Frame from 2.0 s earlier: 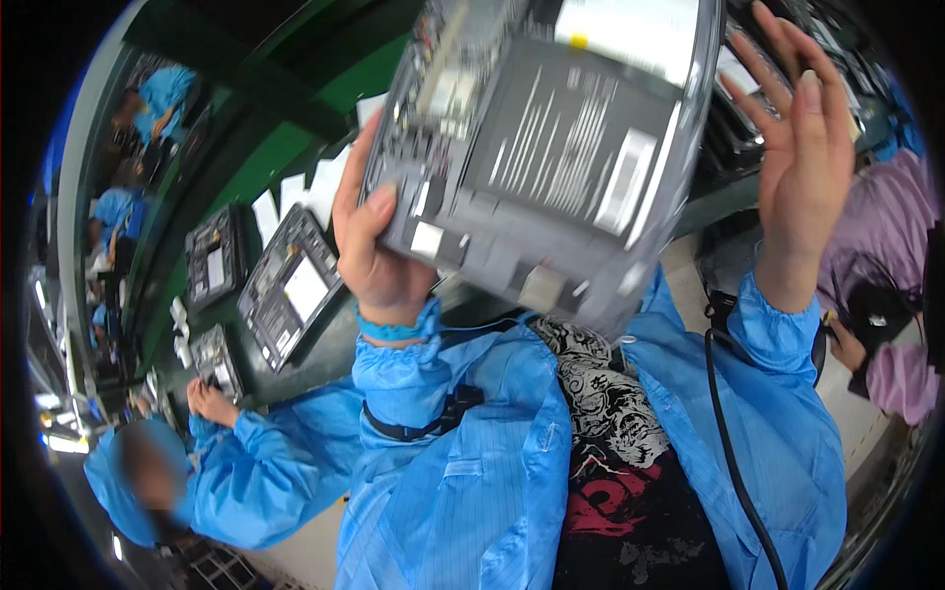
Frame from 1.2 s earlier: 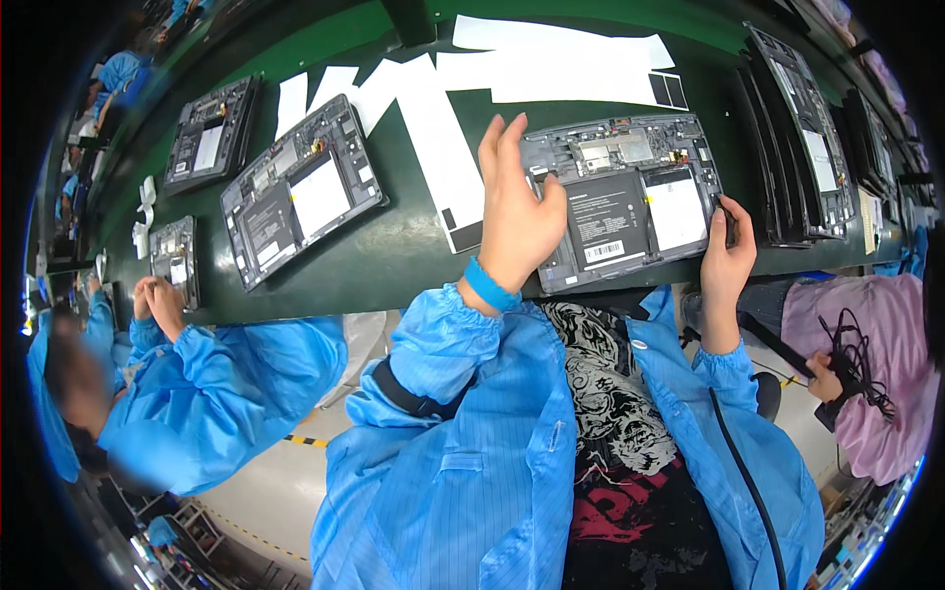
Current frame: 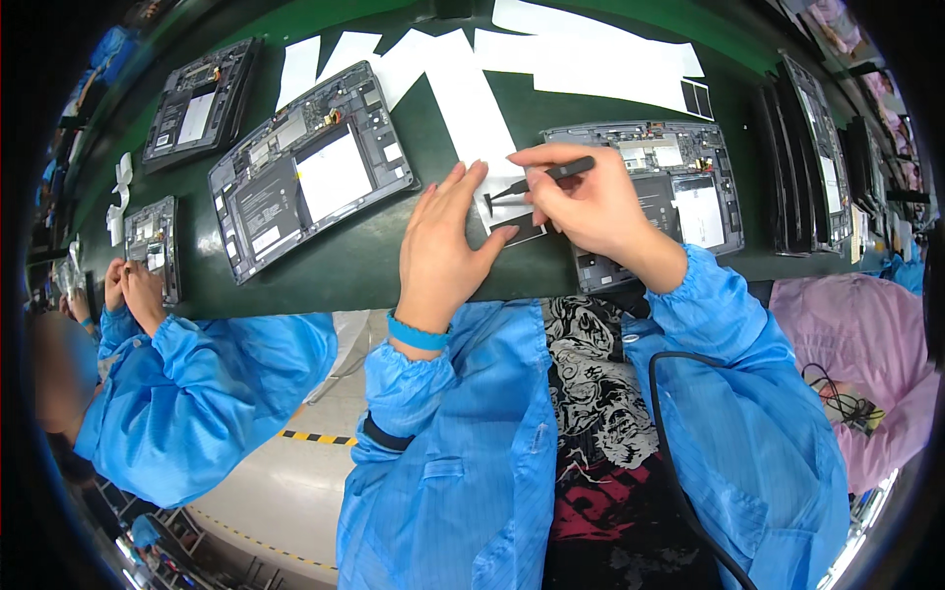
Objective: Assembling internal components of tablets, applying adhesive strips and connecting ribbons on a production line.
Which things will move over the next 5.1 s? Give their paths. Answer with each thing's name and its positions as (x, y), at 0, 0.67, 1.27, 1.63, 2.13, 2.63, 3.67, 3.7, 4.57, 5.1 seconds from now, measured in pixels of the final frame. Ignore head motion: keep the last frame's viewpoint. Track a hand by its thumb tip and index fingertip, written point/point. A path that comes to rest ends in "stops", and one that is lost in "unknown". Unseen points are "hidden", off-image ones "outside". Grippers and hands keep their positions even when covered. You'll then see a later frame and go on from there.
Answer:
black tweezers: (543, 177) (667, 135) (666, 132) (664, 141) (729, 143) (808, 155) (754, 218) (752, 217) (750, 190) (758, 168)
small black adhesive patch: (489, 204) (610, 151) (609, 147) (610, 155) hidden hidden hidden hidden hidden hidden
left hand: (505, 228)/(482, 166) (625, 224)/(623, 195) (617, 226)/(622, 193) (630, 224)/(616, 165) (628, 210)/(601, 143) unknown
right hand: (532, 175)/(513, 164) (659, 126)/(636, 114) (654, 126)/(636, 120) (655, 134)/(639, 132) (673, 111)/(662, 123) (818, 160)/(788, 129) (758, 217)/(735, 204) (756, 215)/(733, 203) (753, 190)/(733, 183) (746, 165)/(731, 150)

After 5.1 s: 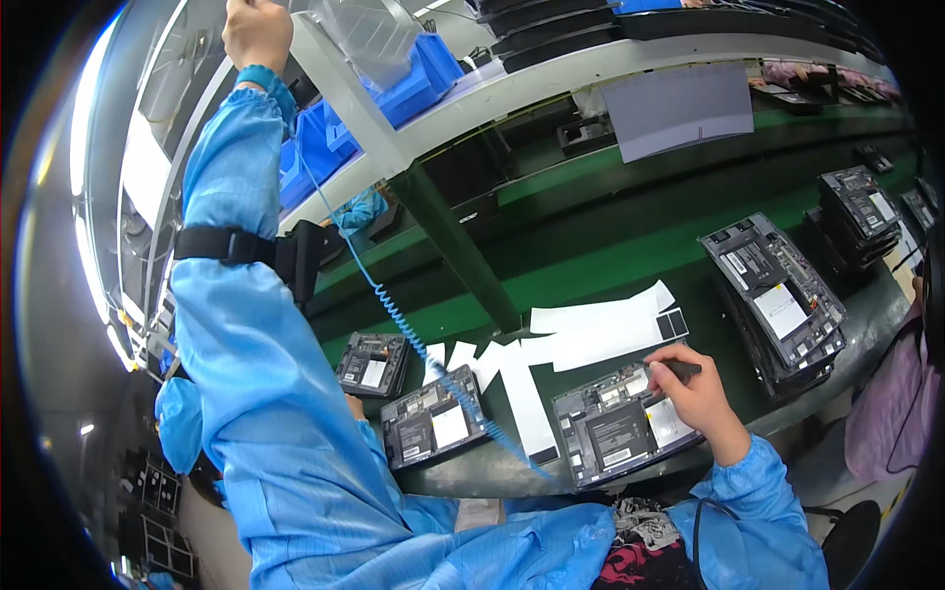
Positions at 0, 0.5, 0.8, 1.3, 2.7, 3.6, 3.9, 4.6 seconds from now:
black tweezers: (672, 366) (694, 375) (685, 404) (678, 412) (573, 456) stops
long backing sheet full of black stickers: (354, 37) (457, 301) (535, 471) (530, 402) (526, 413) stops
right hand: (654, 372)/(647, 367) (684, 375)/(669, 366) (676, 404)/(666, 400) (668, 409)/(662, 409) (558, 457)/(560, 455) (561, 454)/(564, 454) (557, 461)/(558, 458) (560, 452)/(551, 441)

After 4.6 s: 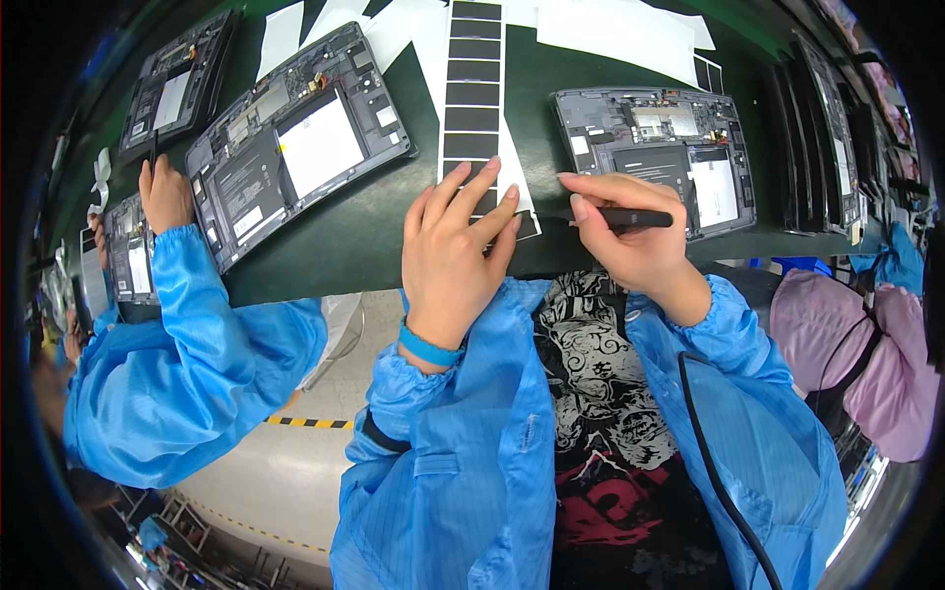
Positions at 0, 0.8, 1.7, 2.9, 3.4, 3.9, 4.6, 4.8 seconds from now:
black tweezers: (613, 218) (590, 225) (782, 125) (745, 123) (750, 126) (750, 127) stops
small black adhesive patch: hidden (524, 225) (736, 114) (700, 124) (705, 123) (705, 124) (700, 123) (697, 123)
left hand: (510, 218)/(513, 195) (508, 220)/(513, 195) (701, 211)/(695, 183) (722, 197)/(723, 148) (722, 197)/(724, 150) (721, 198)/(725, 149) (705, 192)/(716, 143) (704, 191)/(714, 142)
right hand: (580, 202)/(566, 177) (559, 215)/(546, 193) (782, 110)/(775, 102) (733, 110)/(730, 112) (742, 115)/(738, 114) (741, 118)/(738, 117) (737, 122)/(737, 123) (736, 125)/(735, 123)

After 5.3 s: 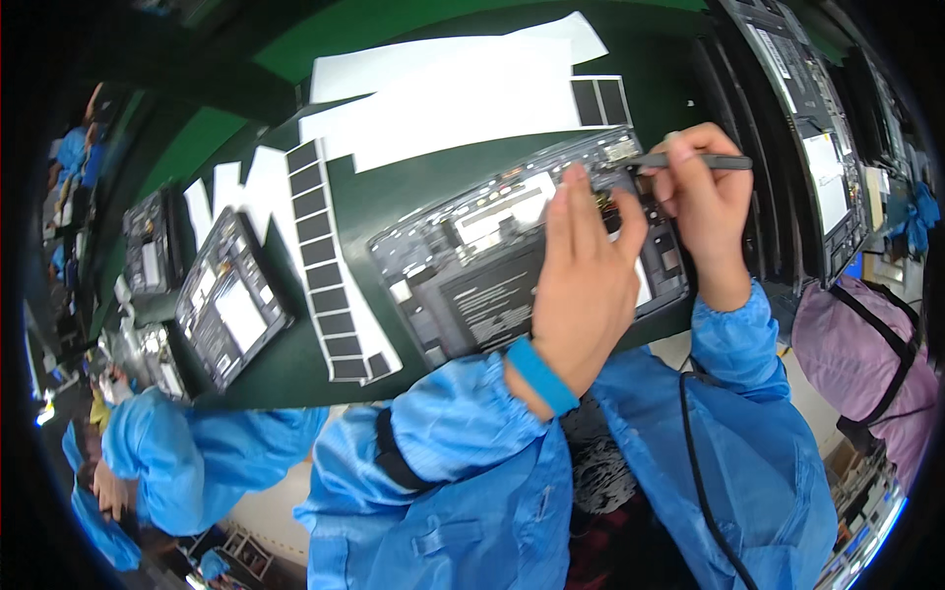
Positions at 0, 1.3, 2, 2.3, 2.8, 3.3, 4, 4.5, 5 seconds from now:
black tweezers: (684, 161) (642, 161) (649, 136) (655, 62) (647, 70) (643, 67) (640, 70) (653, 70) (657, 99)
long backing sheet full of black stickers: (320, 265) (327, 254) (314, 283) (301, 243) stops
black rectangular adhesive strip: (586, 102) (586, 102) hidden hidden hidden hidden (577, 92) (579, 94) (551, 104)
left hand: (619, 253)/(612, 197) (370, 355)/(359, 321) (354, 340)/(357, 306) (570, 130)/(563, 93) (599, 155)/(581, 106) unknown
right hand: (666, 141)/(663, 154) (642, 141)/(617, 147) (639, 115)/(622, 125) (625, 50)/(624, 58) (625, 62)/(622, 71) (621, 57)/(612, 57) (622, 62)/(611, 56) (634, 53)/(618, 42) (652, 77)/(628, 64)

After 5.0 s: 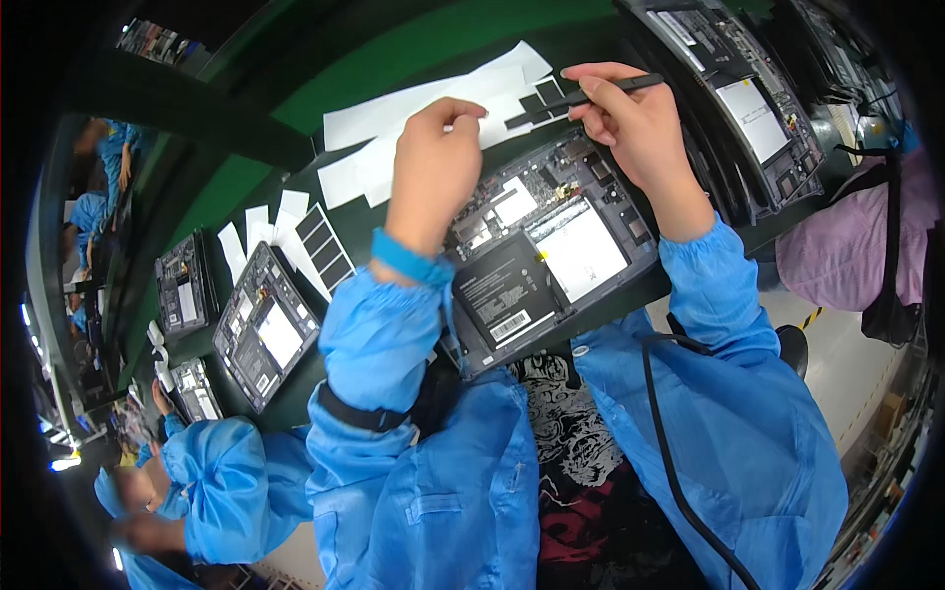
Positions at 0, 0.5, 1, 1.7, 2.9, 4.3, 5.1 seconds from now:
black tweezers: (594, 96) (559, 149) (566, 133) (551, 156) (549, 159) (556, 153) (554, 162)
black rectangular adhesive strip: (518, 121) (494, 181) (505, 174) (500, 181) stops
left hand: (474, 117)/(483, 116) (483, 189)/(478, 208) (493, 176)/(489, 195) (487, 186)/(480, 200) (491, 189)/(467, 209) (488, 183)/(480, 199) (490, 184)/(477, 201)
right hand: (584, 79)/(566, 74) (533, 154)/(518, 150) (545, 135)/(535, 134) (528, 163)/(525, 165) (529, 167)/(529, 170) (533, 159)/(529, 161) (530, 171)/(527, 171)

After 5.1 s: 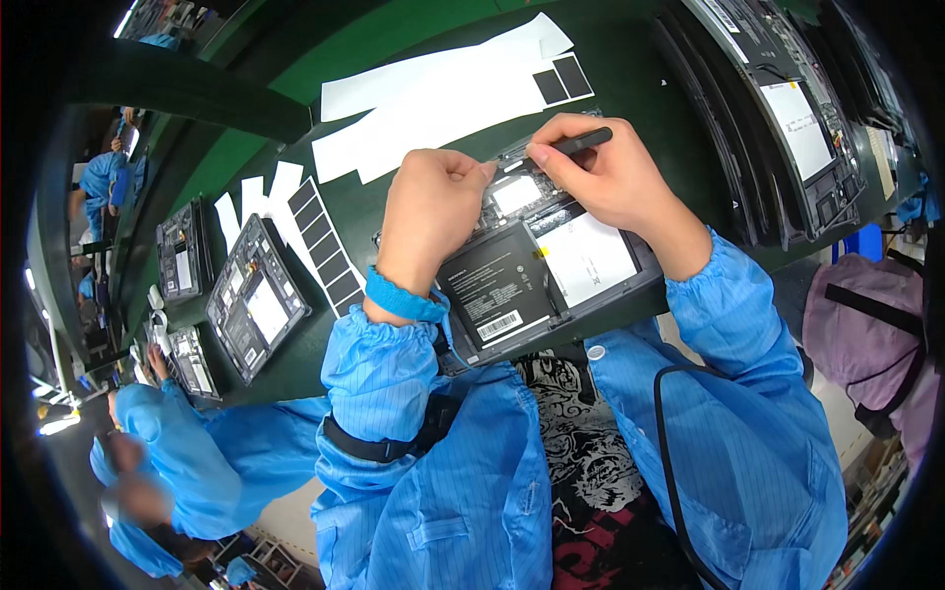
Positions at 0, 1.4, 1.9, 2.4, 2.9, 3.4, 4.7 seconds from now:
open tablet with exposed battery: (526, 254) (526, 254) (529, 247) (535, 250) (527, 249) (529, 249) (390, 302)
black tweezers: (564, 147) (555, 156) (561, 151) (584, 119) (575, 113) (579, 105) (588, 249)
left hand: (491, 166)/(477, 183) (480, 170)/(449, 208) (478, 166)/(451, 170) (506, 171)/(479, 183) (505, 158)/(482, 174) (500, 166)/(477, 174) (345, 401)/(290, 362)
right hand: (536, 155)/(534, 155) (531, 160)/(534, 158) (535, 158)/(536, 155) (563, 111)/(554, 122) (564, 102)/(555, 114) (564, 94)/(553, 106) (574, 250)/(568, 230)

